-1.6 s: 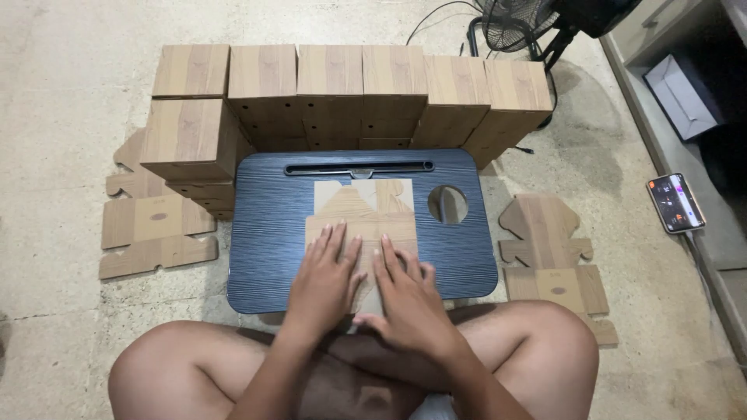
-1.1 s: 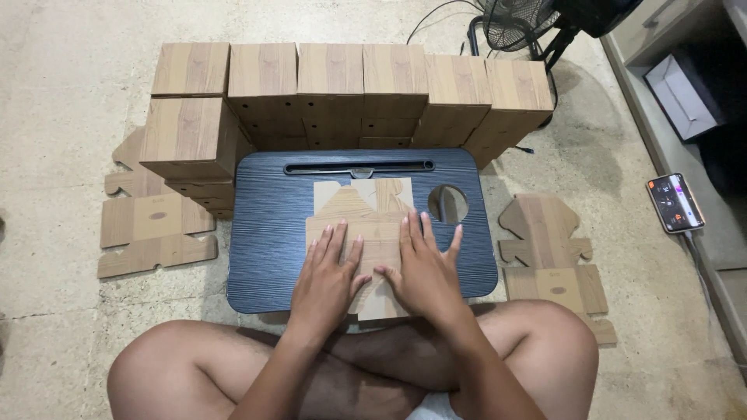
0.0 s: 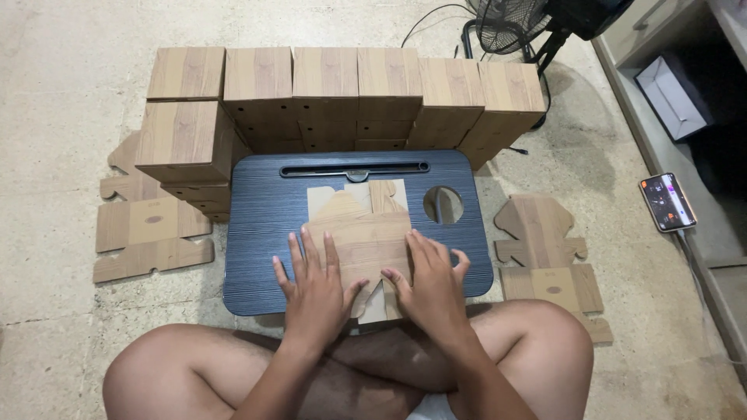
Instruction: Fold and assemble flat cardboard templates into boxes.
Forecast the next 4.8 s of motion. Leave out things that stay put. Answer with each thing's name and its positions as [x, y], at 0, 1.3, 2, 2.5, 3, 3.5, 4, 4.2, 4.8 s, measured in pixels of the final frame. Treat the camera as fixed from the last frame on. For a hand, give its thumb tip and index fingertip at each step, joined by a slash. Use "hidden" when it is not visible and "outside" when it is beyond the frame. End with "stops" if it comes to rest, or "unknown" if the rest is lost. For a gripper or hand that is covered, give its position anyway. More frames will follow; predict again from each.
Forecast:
wood-patterned cardboard box template: [360, 250] [371, 248] [372, 249] [382, 251] stops
left hand: [366, 279]/[329, 236] [388, 283]/[380, 245] [322, 242]/[297, 228] [339, 258]/[338, 228] [395, 299]/[366, 251] [402, 258]/[363, 211] [416, 342]/[364, 279] [408, 308]/[364, 253] [403, 326]/[361, 259]
right hand: [384, 271]/[409, 235] [388, 279]/[398, 239] [389, 280]/[396, 239] [392, 274]/[394, 239] [379, 286]/[374, 244] stops

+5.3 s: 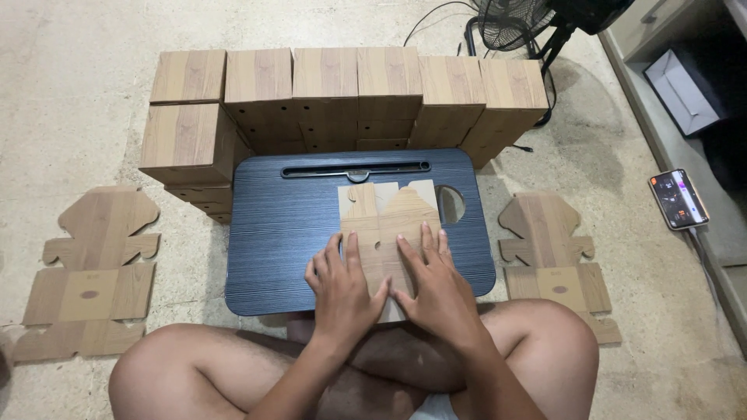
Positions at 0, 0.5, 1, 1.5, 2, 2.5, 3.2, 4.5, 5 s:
wood-patterned cardboard box template: [383, 250] [367, 252] [360, 251] [350, 251] [346, 252] [344, 253] [343, 253] [353, 250] [366, 253]
left hand: [388, 276]/[351, 234] [307, 274]/[287, 231] [271, 277]/[248, 241] [414, 317]/[405, 253] [408, 296]/[404, 256] [400, 273]/[399, 243] [400, 274]/[397, 236] [361, 282]/[361, 252] [377, 275]/[369, 242]
right hand: [392, 290]/[398, 238] [385, 294]/[390, 239] [457, 267]/[480, 208] [425, 278]/[435, 233] [438, 301]/[425, 259] [412, 275]/[437, 219] [402, 269]/[446, 203] [416, 316]/[409, 264] [392, 278]/[414, 245]

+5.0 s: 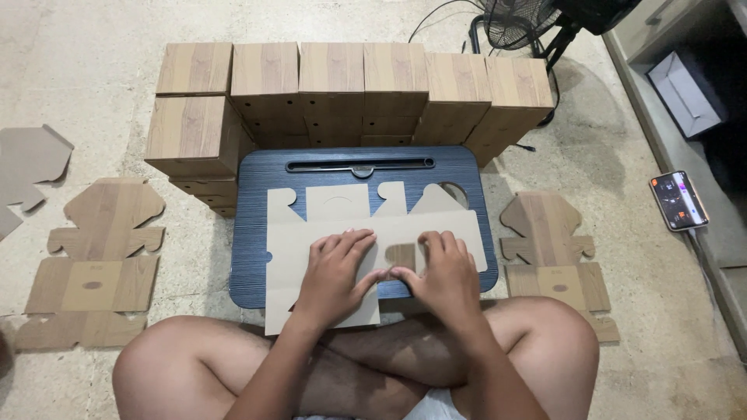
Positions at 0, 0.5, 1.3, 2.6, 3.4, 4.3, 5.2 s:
wood-patterned cardboard box template: [371, 249] [370, 247] [372, 249] [405, 247] [408, 242] stops
left hand: [383, 271]/[375, 238] [376, 278]/[359, 230] [381, 278]/[358, 229] [368, 275]/[368, 245] [348, 246]/[350, 218] [357, 277]/[345, 219] [360, 281]/[351, 225]
right hand: [397, 274]/[419, 242] [414, 276]/[434, 225] [406, 278]/[426, 223] [438, 282]/[437, 272] [424, 287]/[417, 253] [411, 276]/[421, 229] [396, 276]/[416, 223]

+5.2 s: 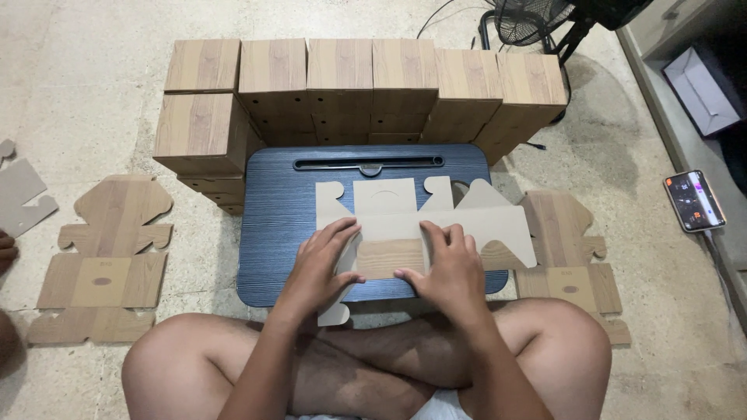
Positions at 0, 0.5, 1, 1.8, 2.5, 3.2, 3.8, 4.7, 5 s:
wood-patterned cardboard box template: [418, 239] [418, 238] [444, 242] [444, 243] [443, 242] [438, 233] [399, 235] [352, 239] [341, 243]
left hand: [367, 280]/[358, 223] [342, 273]/[344, 239] [376, 266]/[382, 240] [374, 287]/[370, 228] [375, 287]/[371, 231] [368, 289]/[362, 259] [384, 290]/[386, 261] [399, 281]/[378, 244] [410, 292]/[401, 249]
right hand: [403, 275]/[424, 222] [414, 269]/[428, 228] [402, 319]/[389, 265] [393, 283]/[396, 245] [393, 284]/[397, 238] [407, 287]/[410, 239] [411, 290]/[437, 281] [428, 334]/[422, 245] [447, 296]/[420, 251]

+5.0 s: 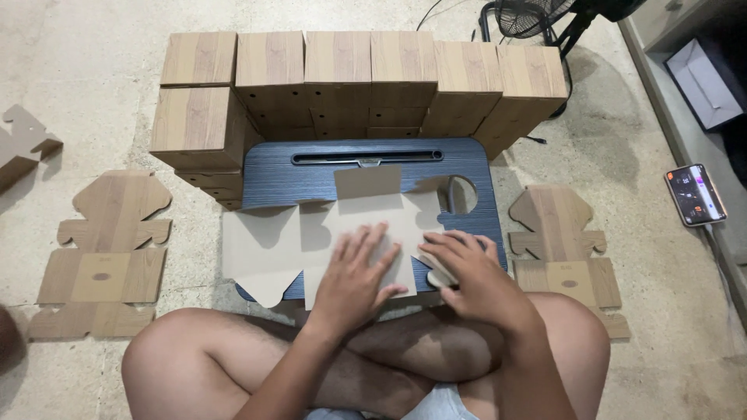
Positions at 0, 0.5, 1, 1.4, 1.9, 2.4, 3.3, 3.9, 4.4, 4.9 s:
wood-patterned cardboard box template: [338, 239] [341, 236] [342, 236] [341, 236] [357, 238] [360, 237] [359, 236] [360, 237] [361, 235] [400, 235]
left hand: [408, 289]/[399, 246] [421, 301]/[421, 258] [419, 296]/[417, 260] [418, 297]/[417, 259] [356, 262]/[360, 235] [380, 258]/[356, 217] [372, 267]/[349, 217] [370, 268]/[349, 217] [362, 258]/[358, 228] [369, 262]/[372, 234]
right hand: [446, 293]/[419, 247] [427, 259]/[446, 213] [425, 258]/[454, 203] [441, 254]/[443, 234] [431, 322]/[413, 253] [399, 263]/[427, 216] [421, 264]/[438, 211] [417, 264]/[439, 209] [419, 263]/[435, 219] [403, 299]/[390, 250]

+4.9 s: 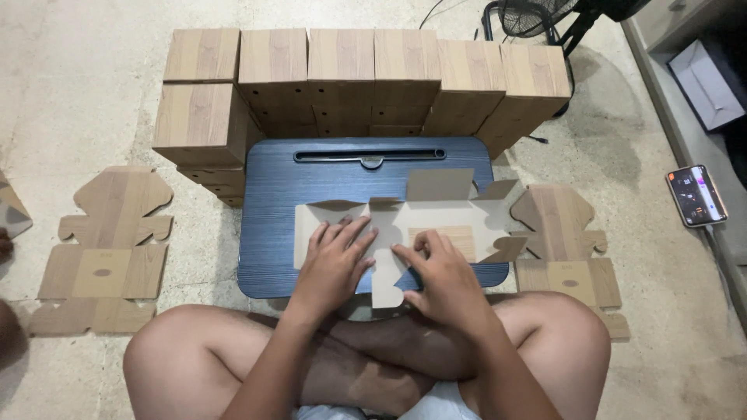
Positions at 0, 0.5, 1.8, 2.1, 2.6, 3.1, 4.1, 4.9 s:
wood-patterned cardboard box template: [404, 233] [405, 233] [415, 229] [430, 234] [429, 233] [427, 234] [363, 241] [360, 239]
left hand: [372, 260]/[376, 233] [378, 265]/[369, 220] [334, 251]/[339, 228] [359, 266]/[353, 230] [362, 268]/[356, 227] [351, 271]/[353, 231] [393, 263]/[388, 230] [399, 266]/[405, 261]
right hand: [406, 298]/[394, 248] [394, 267]/[410, 233] [376, 289]/[373, 264] [373, 268]/[390, 252] [372, 272]/[389, 239] [375, 271]/[386, 240] [476, 271]/[463, 254] [437, 269]/[436, 267]

